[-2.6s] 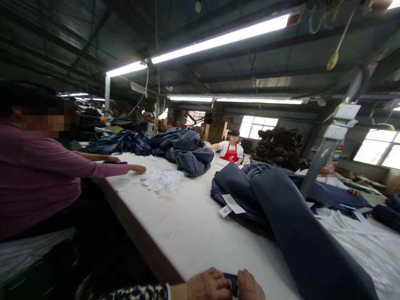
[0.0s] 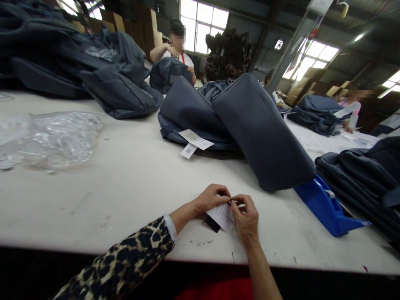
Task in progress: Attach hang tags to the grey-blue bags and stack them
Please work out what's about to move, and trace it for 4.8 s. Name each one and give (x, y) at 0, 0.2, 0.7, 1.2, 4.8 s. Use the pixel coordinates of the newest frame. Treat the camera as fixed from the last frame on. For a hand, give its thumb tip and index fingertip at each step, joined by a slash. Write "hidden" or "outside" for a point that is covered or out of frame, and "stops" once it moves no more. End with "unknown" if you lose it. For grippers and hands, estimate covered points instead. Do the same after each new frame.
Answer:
right hand: (235, 201)/(234, 201) (235, 201)/(235, 202) (230, 205)/(230, 202) stops

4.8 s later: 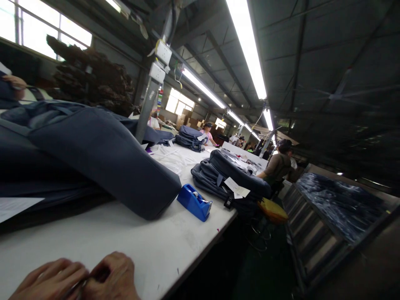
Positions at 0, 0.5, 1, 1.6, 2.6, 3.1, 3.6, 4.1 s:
right hand: (86, 281)/(88, 282) (87, 287)/(87, 285) (91, 280)/(91, 281) (89, 277)/(90, 282) (91, 277)/(93, 280) (94, 275)/(92, 279) (94, 276)/(92, 281) (98, 266)/(98, 270)

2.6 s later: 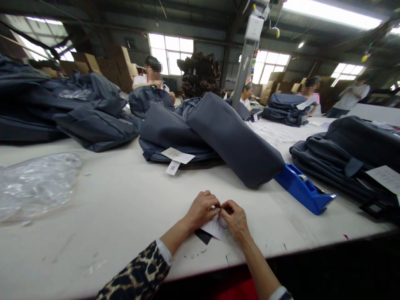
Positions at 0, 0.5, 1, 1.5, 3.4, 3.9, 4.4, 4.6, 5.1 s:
white paper hang tag: (216, 227) (213, 222) (212, 220) (213, 224) (213, 215) (198, 204) (206, 229) (215, 235) (230, 233)
black hang tag: (204, 236) (204, 235) (203, 234) (204, 235) (205, 233) (198, 237) (191, 241) stops
left hand: (216, 209)/(219, 210) (211, 201)/(214, 198) (210, 201)/(213, 202) (217, 211)/(219, 210) (216, 198)/(212, 199) unknown
right hand: (222, 210)/(223, 212) (223, 210)/(222, 212) (223, 210)/(222, 213) (225, 206)/(225, 208) (217, 203)/(222, 212) (201, 207)/(211, 202) (200, 212)/(211, 217) (205, 212)/(216, 215) (220, 214)/(227, 218)

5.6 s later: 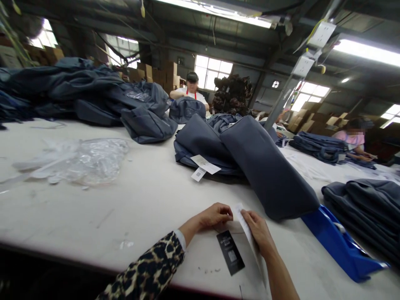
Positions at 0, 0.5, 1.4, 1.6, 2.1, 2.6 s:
white paper hang tag: (252, 244) (251, 257) (257, 272) (226, 266) (215, 263) (208, 258)
black hang tag: (230, 252) (223, 237) (224, 243) (210, 235) (214, 241) (215, 249)
left hand: (233, 219)/(232, 219) (225, 211)/(221, 212) (219, 222)/(220, 223) (211, 227)/(211, 227) (188, 252)/(185, 239) (190, 256)/(191, 251)
right hand: (242, 211)/(242, 219) (246, 225)/(248, 233) (249, 230)/(252, 241) (229, 240)/(230, 254) (216, 250)/(218, 239) (217, 250)/(223, 252)

